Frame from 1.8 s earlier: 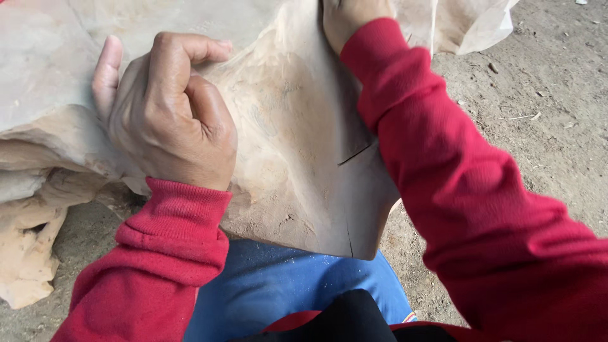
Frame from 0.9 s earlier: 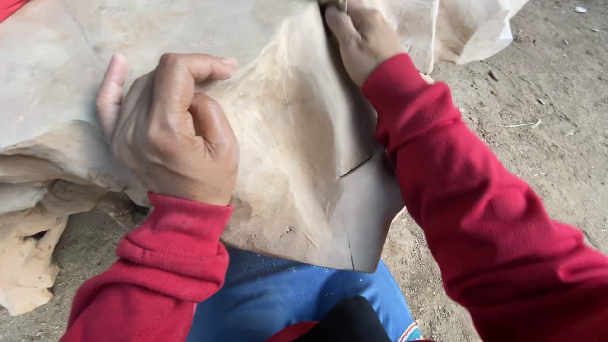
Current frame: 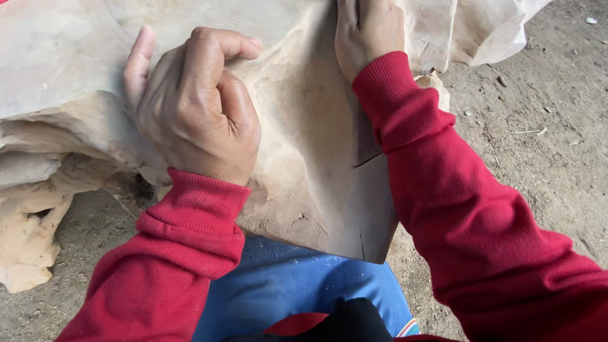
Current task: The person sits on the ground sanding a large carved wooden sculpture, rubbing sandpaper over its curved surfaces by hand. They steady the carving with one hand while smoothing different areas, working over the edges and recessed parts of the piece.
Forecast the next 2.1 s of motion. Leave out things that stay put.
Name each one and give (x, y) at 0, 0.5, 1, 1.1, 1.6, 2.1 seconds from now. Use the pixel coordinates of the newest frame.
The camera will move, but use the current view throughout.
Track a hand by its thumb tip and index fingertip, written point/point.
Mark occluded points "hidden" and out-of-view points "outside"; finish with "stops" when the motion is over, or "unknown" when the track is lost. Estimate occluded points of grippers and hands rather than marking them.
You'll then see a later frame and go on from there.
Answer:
folded piece of sandpaper: hidden hidden outside outside outside (356, 8)
left hand: (202, 82)/(240, 61) (206, 76)/(244, 59) (210, 77)/(246, 67) (210, 77)/(245, 66) (207, 80)/(245, 64) (200, 94)/(241, 75)
right hand: outside outside outside (359, 16)/(360, 26) (367, 16)/(362, 23) (363, 10)/(368, 20)

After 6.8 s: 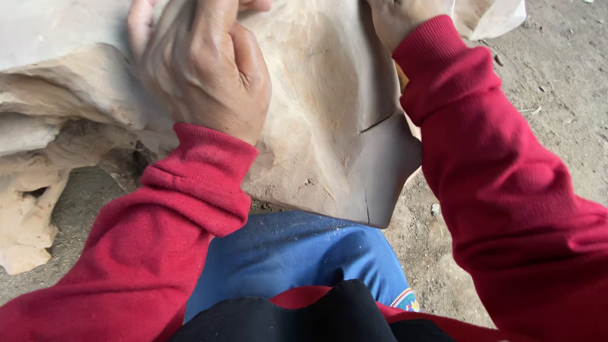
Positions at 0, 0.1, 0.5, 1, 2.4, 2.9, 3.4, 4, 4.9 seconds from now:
folded piece of sandpaper: hidden hidden outside hidden hidden outside (333, 3) outside (336, 30)
left hand: (213, 33)/(242, 11) (214, 41)/(248, 14) (215, 39)/(250, 12) (217, 39)/(251, 12) (232, 30)/(251, 12) (235, 40)/(263, 10) (241, 40)/(268, 9) (242, 35)/(270, 3) (244, 42)/(272, 12)

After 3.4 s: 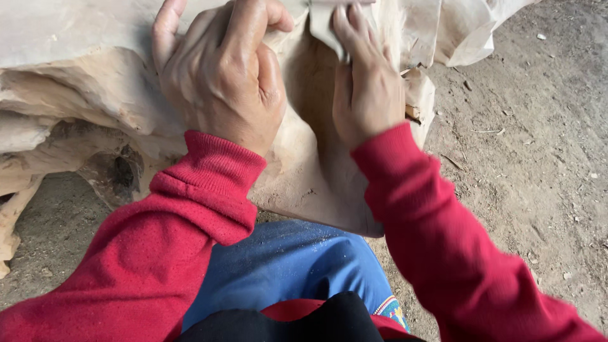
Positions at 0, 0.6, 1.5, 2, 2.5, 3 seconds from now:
folded piece of sandpaper: (327, 23) (319, 19) (329, 48) (330, 49) (342, 44) (350, 27)
right hand: (351, 61)/(344, 23) (344, 44)/(333, 6) (355, 88)/(344, 39) (356, 93)/(345, 40) (365, 86)/(359, 56) (370, 70)/(364, 38)

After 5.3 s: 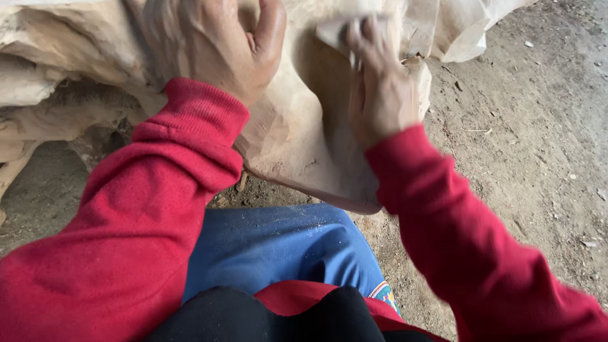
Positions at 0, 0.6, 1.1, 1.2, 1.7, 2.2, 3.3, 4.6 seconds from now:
folded piece of sandpaper: (338, 32) (332, 2) (322, 21) (322, 20) (325, 16) (328, 13) (370, 30) (375, 19)
right hand: (359, 60)/(351, 19) (356, 38)/outside (349, 59)/(338, 3) (349, 62)/(341, 10) (354, 56)/(347, 5) (353, 48)/(351, 8) (379, 61)/(386, 48) (374, 32)/(376, 42)

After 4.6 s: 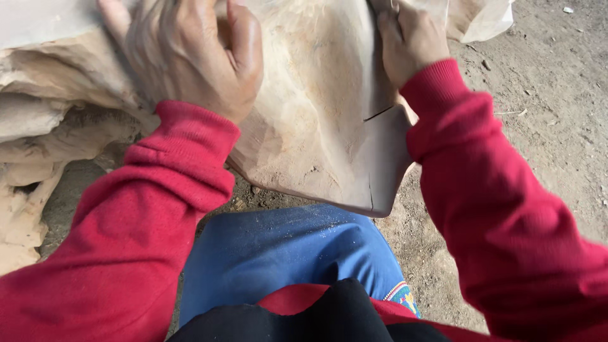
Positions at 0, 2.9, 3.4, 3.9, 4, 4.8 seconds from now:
left hand: (213, 24)/(210, 18) (141, 65)/(167, 49) (140, 65)/(167, 47) (136, 59)/(160, 38) (135, 57)/(159, 37) (130, 47)/(151, 22)

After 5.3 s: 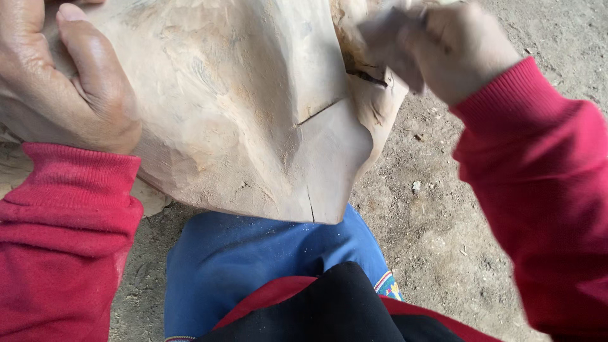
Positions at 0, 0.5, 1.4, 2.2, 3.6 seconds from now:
folded piece of sandpaper: (388, 43) (363, 120) (349, 219) hidden hidden
left hand: (46, 50)/(66, 18) (56, 33)/outside outside/(83, 5) (336, 129)/(332, 88) (333, 154)/(334, 113)
right hand: (389, 33)/(365, 35) (377, 139)/(364, 114) (372, 205)/(369, 202) (414, 25)/(424, 12) outside

